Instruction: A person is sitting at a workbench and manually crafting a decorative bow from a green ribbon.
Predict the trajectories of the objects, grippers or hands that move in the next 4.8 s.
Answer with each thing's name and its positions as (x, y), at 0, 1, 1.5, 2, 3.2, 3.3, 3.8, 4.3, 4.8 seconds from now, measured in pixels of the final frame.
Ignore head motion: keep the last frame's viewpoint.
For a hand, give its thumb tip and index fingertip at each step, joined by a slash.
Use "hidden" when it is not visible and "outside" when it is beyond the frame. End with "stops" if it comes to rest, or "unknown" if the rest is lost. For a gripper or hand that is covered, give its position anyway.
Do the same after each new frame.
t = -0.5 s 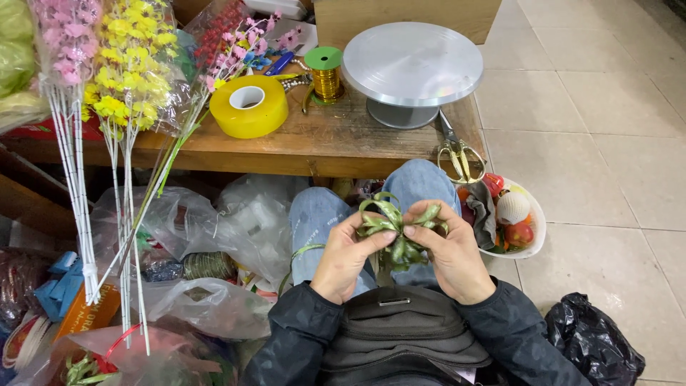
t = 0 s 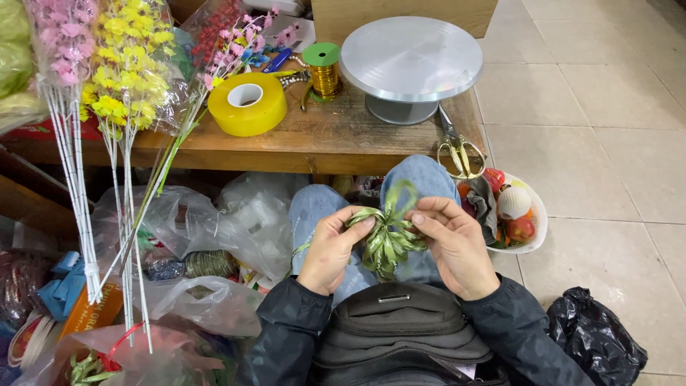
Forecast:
green ribbon bow: (388, 231) (381, 239) (405, 237) (409, 243) (393, 250) (389, 247) (391, 244) (391, 236) (388, 237)
left hand: (376, 219)/(379, 212) (368, 218)/(375, 213) (360, 212)/(371, 213) (401, 240)/(392, 239) (384, 233)/(376, 236) (384, 232)/(374, 235) (372, 219)/(378, 221) (376, 225)/(376, 205) (386, 237)/(374, 208)
right hand: (415, 217)/(418, 204) (416, 213)/(403, 206) (437, 212)/(429, 214) (439, 211)/(430, 216) (427, 220)/(421, 227) (428, 221)/(418, 230) (427, 241)/(414, 220) (407, 246)/(403, 243) (410, 256)/(398, 256)

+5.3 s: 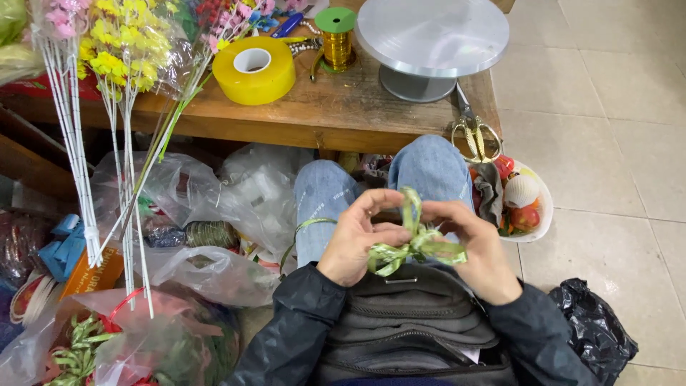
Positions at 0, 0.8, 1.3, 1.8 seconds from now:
green ribbon bow: (415, 241) (406, 221) (407, 211) (396, 214)
left hand: (413, 237)/(400, 194) (412, 217)/(403, 215) (410, 223)/(398, 201) (396, 229)/(389, 216)
right hand: (422, 237)/(418, 203) (415, 196)/(410, 205) (408, 212)/(407, 210) (441, 195)/(444, 183)

